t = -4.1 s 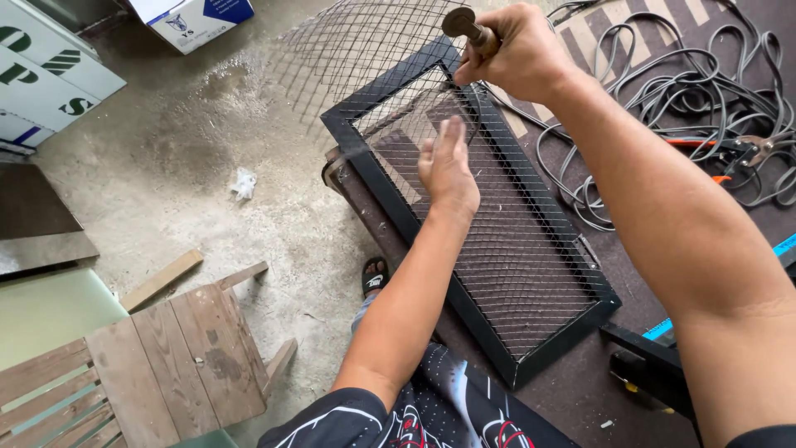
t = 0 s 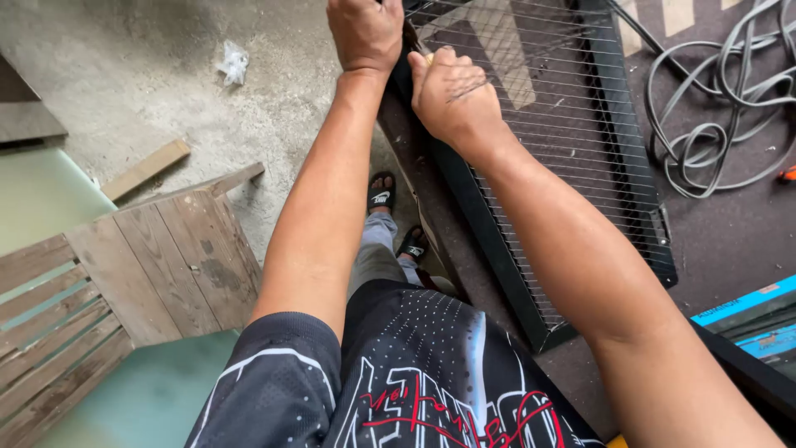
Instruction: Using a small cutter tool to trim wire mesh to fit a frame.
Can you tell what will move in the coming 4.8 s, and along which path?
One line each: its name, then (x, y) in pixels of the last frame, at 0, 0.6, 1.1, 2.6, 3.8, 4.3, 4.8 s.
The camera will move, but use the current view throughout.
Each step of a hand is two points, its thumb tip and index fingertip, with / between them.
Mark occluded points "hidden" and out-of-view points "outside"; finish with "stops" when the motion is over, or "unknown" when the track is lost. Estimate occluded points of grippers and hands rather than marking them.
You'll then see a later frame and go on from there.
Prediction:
wooden-handled spline roller: (422, 52) (507, 194) (730, 362) (712, 367) stops
black rectangular frame with wire mesh: hidden (562, 133) (657, 204) outside outside stops
right hand: (416, 57)/(443, 66) (497, 212)/(494, 210) (709, 368)/(731, 353) (634, 361)/(639, 340) (689, 337)/(702, 334) (718, 403)/(750, 408) (746, 422)/(761, 425)

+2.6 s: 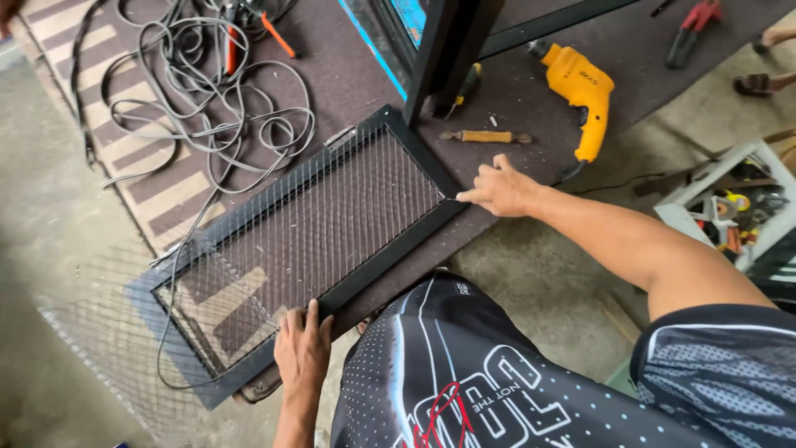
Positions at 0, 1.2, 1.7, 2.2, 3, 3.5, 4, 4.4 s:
orange-handled tin snips: (244, 25) (244, 25) (244, 25) (244, 25) (244, 25) (170, 238) outside outside
black rectangular frame with wire mesh: (302, 249) (219, 313) stops
left hand: (330, 320)/(313, 301) (310, 398)/(309, 397) (290, 419)/(307, 430) (370, 405)/(366, 401) (393, 366)/(381, 360) unknown
right hand: (479, 201)/(461, 197) (488, 123)/(486, 114) (505, 154)/(506, 135) (536, 118)/(537, 108) (224, 166)/(217, 141) unknown

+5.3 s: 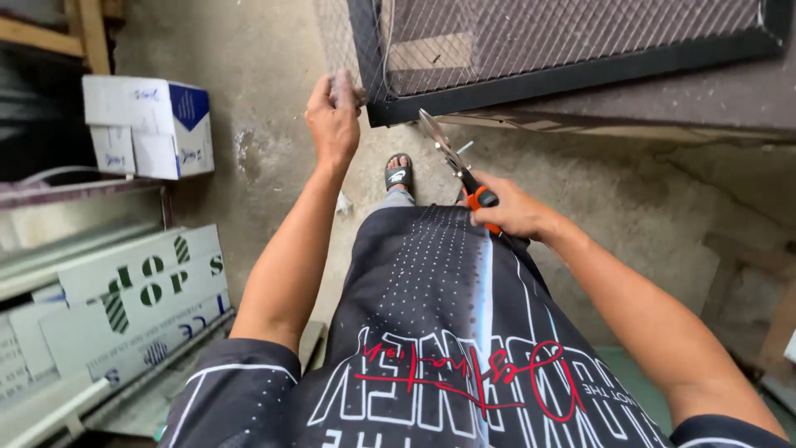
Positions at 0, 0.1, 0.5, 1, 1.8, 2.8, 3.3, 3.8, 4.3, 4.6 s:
orange-handled tin snips: (464, 174) (449, 169) (405, 149) (384, 132) (387, 126) (404, 99) (412, 85) (411, 81) (410, 66) (406, 59)
small piece of wire mesh: (336, 44) (322, 41) (322, 42) (305, 48) (298, 39) (292, 33) (283, 27) (275, 27) (271, 28) (277, 25)
left hand: (350, 75)/(343, 74) (339, 74)/(350, 78) (336, 69)/(354, 73) (325, 61)/(347, 64) (330, 64)/(349, 65) (333, 68)/(351, 70) stops
right hand: (474, 221)/(461, 193) (463, 216)/(449, 195) (438, 204)/(411, 173) (410, 197)/(392, 160) (408, 191)/(396, 153) (407, 162)/(401, 135) (412, 153)/(406, 137) (408, 150)/(402, 137) (401, 140)/(396, 118) (399, 132)/(394, 112)

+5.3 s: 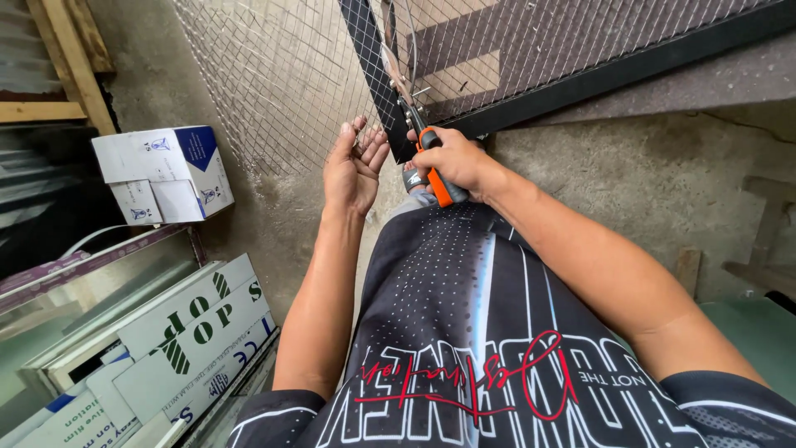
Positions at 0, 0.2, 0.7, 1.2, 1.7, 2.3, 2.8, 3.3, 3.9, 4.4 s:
orange-handled tin snips: (417, 122) (414, 119) (408, 103) (405, 91) (401, 80) (400, 80) (397, 69) (395, 63) (512, 184) (663, 272)
small piece of wire mesh: (274, 77) (279, 79) (273, 75) (275, 80) (271, 79) (274, 83) (271, 87) (272, 98) (290, 182) (359, 106)
left hand: (344, 126)/(363, 120) (343, 124)/(361, 118) (340, 126)/(357, 120) (337, 127)/(356, 120) (338, 128)/(358, 121) (336, 130)/(356, 121) (336, 131)/(357, 122) (335, 135)/(356, 126) (315, 213)/(315, 216) (405, 169)/(399, 176)
right hand: (417, 162)/(410, 138) (416, 158)/(408, 136) (409, 144)/(401, 124) (403, 132)/(398, 111) (399, 123)/(396, 100) (395, 118)/(390, 97) (393, 111)/(387, 89) (390, 102)/(387, 85) (526, 238)/(494, 190) (670, 325)/(639, 263)

